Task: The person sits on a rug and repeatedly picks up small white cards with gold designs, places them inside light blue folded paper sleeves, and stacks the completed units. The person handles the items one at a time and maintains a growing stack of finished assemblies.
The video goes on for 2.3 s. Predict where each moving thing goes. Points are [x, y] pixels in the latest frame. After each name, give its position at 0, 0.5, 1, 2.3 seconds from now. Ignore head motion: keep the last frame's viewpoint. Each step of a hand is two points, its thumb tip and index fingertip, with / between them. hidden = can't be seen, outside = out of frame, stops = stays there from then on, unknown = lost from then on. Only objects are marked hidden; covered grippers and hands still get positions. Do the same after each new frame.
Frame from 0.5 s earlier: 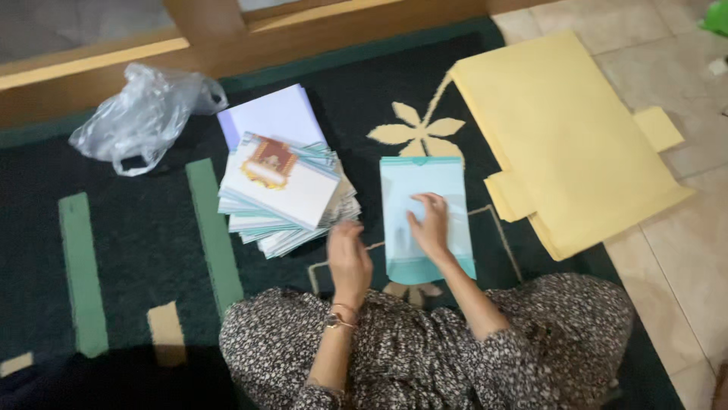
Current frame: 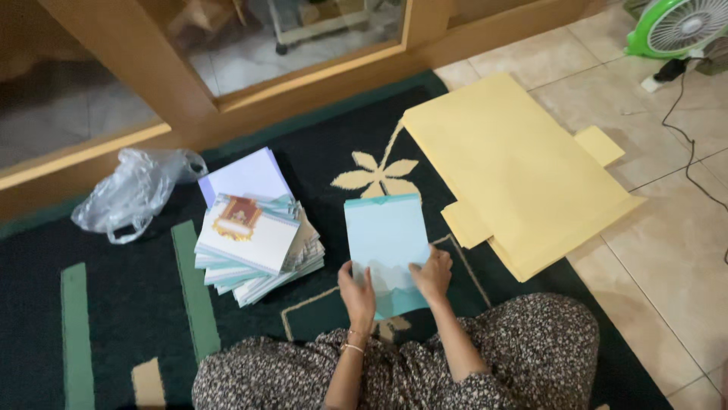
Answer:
left hand: [366, 270]/[350, 262] [359, 262]/[353, 257] [357, 269]/[352, 257] [350, 268]/[343, 253]
right hand: [411, 266]/[429, 247] [420, 255]/[425, 247] [420, 258]/[420, 251] [414, 244]/[402, 235]

